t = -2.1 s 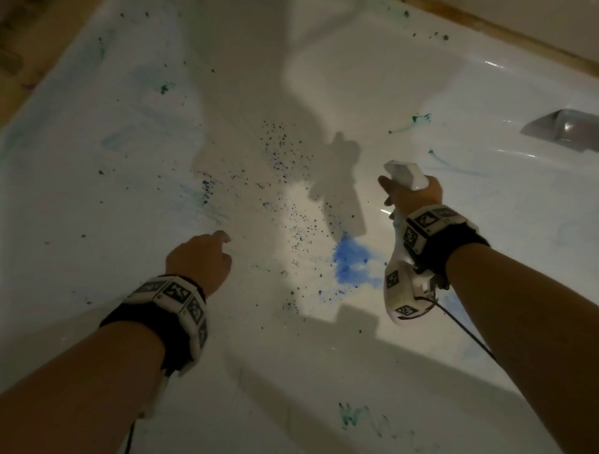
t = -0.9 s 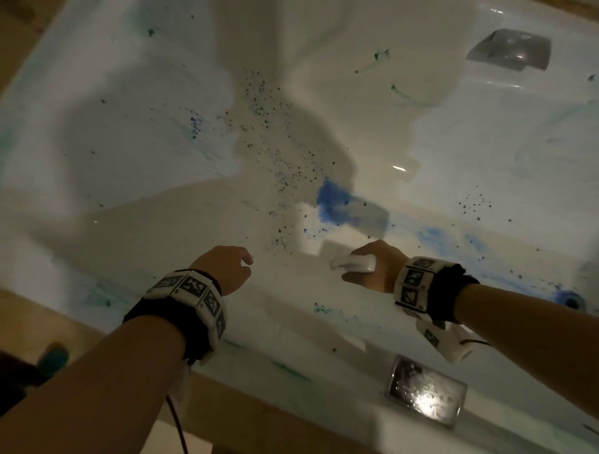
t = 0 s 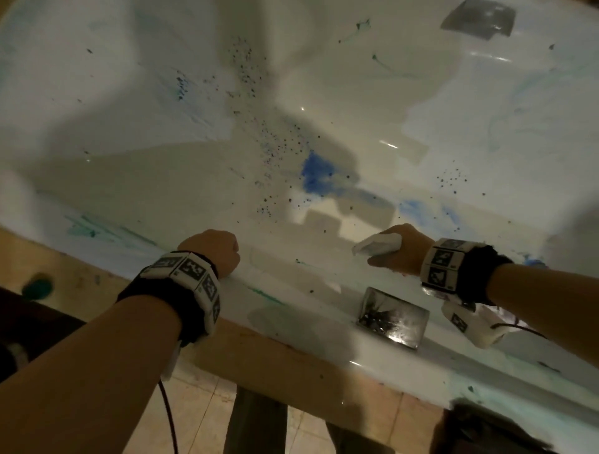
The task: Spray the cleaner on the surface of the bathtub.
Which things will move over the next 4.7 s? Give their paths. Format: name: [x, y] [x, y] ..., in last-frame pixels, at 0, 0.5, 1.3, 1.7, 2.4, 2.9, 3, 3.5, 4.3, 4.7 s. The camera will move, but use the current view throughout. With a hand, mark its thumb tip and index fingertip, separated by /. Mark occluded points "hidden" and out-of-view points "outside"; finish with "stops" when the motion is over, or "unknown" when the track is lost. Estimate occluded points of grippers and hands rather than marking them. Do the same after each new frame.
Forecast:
white spray bottle: [426, 276] [495, 285] [521, 247] [520, 217] [598, 183] outside outside outside outside outside
left hand: [235, 250]/[234, 246] [330, 261]/[323, 259] [390, 251]/[383, 251] [390, 241]/[383, 242] [403, 241]/[397, 243] [403, 248]/[397, 248] [401, 250]/[395, 251] [414, 294]/[413, 291] [406, 307]/[405, 296] [409, 315]/[402, 293]
right hand: [367, 258]/[364, 249] [430, 273]/[437, 270] [469, 207]/[476, 199] [493, 153]/[498, 150] outside outside outside [569, 209]/[574, 197] [556, 273]/[554, 273] [544, 337]/[568, 343]

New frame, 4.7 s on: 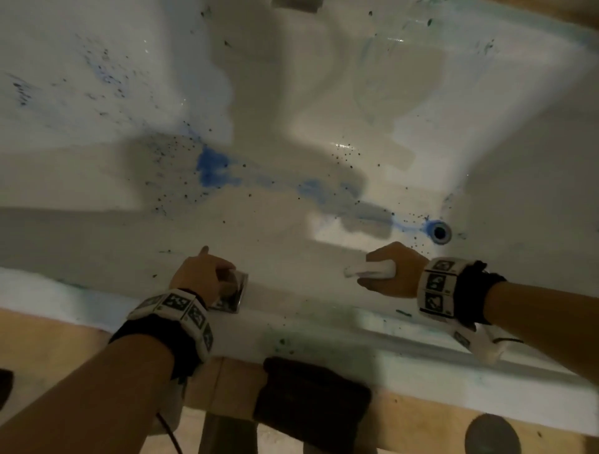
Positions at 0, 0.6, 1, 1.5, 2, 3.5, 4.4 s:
white spray bottle: [416, 288] [511, 267] [557, 262] [567, 265] [586, 190] outside outside
left hand: [231, 281]/[233, 262] [235, 274]/[228, 277] [255, 269]/[249, 266] [379, 231]/[384, 235] [373, 232]/[379, 236] [557, 162]/[552, 167] [569, 206]/[566, 210]
right hand: [357, 280]/[373, 282] [455, 266]/[469, 261] [502, 258]/[494, 240] [502, 192]/[515, 194] outside outside outside

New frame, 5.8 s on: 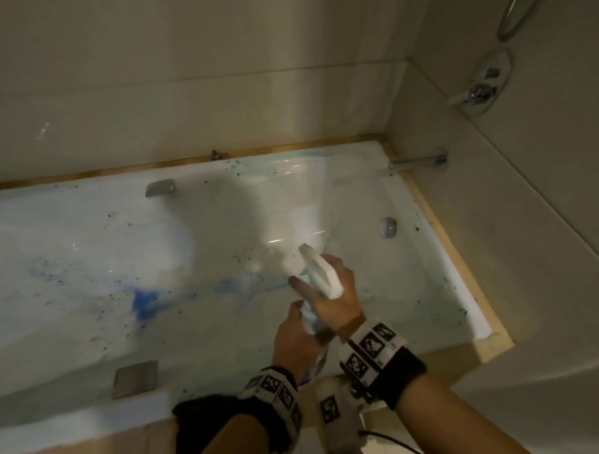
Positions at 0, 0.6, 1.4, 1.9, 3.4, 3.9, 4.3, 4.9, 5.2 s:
white spray bottle: [315, 316] [335, 280] [372, 298] [405, 256] [414, 351] [381, 350] [355, 343] [303, 336] [271, 329]
left hand: [330, 321]/[316, 299] [366, 233]/[339, 232] [417, 263]/[407, 261] [448, 217]/[438, 218] [466, 333]/[461, 332] [418, 319]/[417, 320] [383, 298]/[380, 301] [317, 292]/[317, 296] [280, 291]/[276, 284]
right hand: [285, 282]/[306, 257] [363, 316]/[356, 298] [458, 314]/[460, 311] [492, 318]/[494, 321] [509, 336]/[511, 338] [487, 329]/[489, 330] [465, 311]/[467, 313] [408, 296]/[412, 296] [335, 284]/[337, 277]

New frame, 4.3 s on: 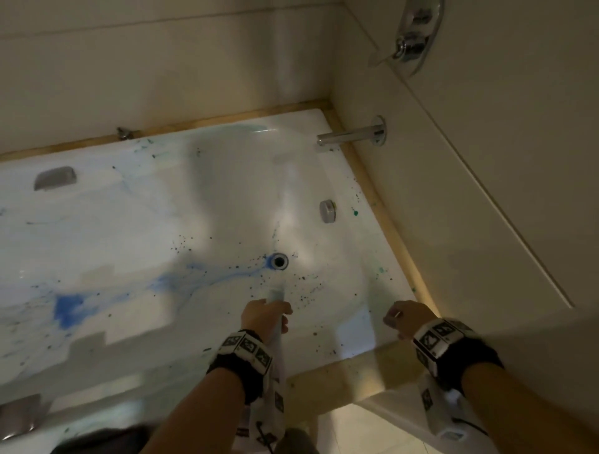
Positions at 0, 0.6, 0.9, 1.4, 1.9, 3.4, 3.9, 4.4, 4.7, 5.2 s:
white spray bottle: [273, 354] [201, 357] [130, 370] outside outside outside outside stops
left hand: [289, 309]/[285, 313] [202, 313]/[201, 318] [126, 327]/[111, 324] unknown
right hand: [384, 316]/[389, 316] [316, 306]/[324, 303] [210, 308]/[220, 295] outside outside outside outside outside outside [34, 453]/[53, 430]

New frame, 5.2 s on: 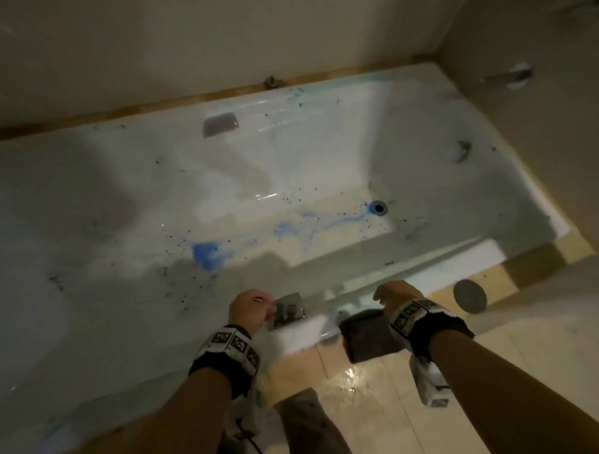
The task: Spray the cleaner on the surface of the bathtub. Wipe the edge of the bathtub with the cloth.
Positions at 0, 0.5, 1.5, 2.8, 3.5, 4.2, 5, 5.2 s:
dark brown cloth: [369, 336] [378, 336] [289, 295] outside outside outside outside outside
left hand: [268, 305]/[275, 302] [313, 317]/[319, 317] [303, 318]/[287, 275] outside outside outside outside outside
right hand: [388, 307]/[378, 298] [396, 329]/[399, 312] [283, 307]/[266, 278] outside outside outside outside outside

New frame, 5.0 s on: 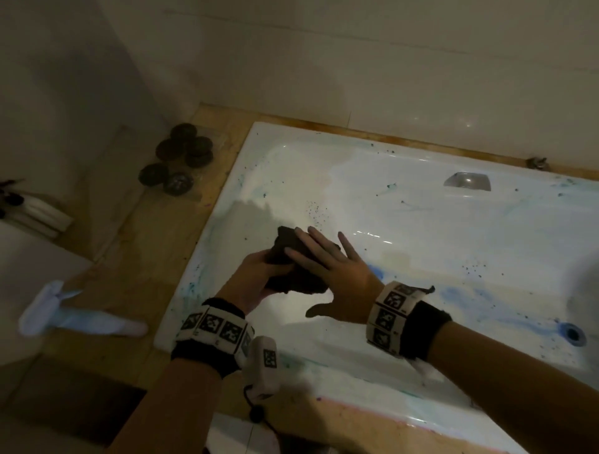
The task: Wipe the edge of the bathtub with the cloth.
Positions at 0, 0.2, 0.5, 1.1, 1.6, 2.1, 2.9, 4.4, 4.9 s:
dark brown cloth: [298, 261] [288, 272] [274, 290] [249, 228] [276, 150] [264, 119] [261, 128] [260, 151] [268, 144]
left hand: [294, 261]/[299, 251] [287, 271]/[293, 265] [275, 292]/[278, 288] [251, 224]/[251, 223] [245, 184]/[227, 161] [258, 193]/[244, 171] [259, 195]/[245, 169] [256, 190]/[243, 173] [256, 189]/[243, 171]
right hand: [304, 309]/[289, 244] [297, 312]/[274, 255] [282, 317]/[260, 271] [254, 255]/[240, 215] [281, 150]/[272, 129] [259, 126]/[264, 107] [261, 128]/[255, 120] [261, 159]/[252, 149] [270, 152]/[260, 142]

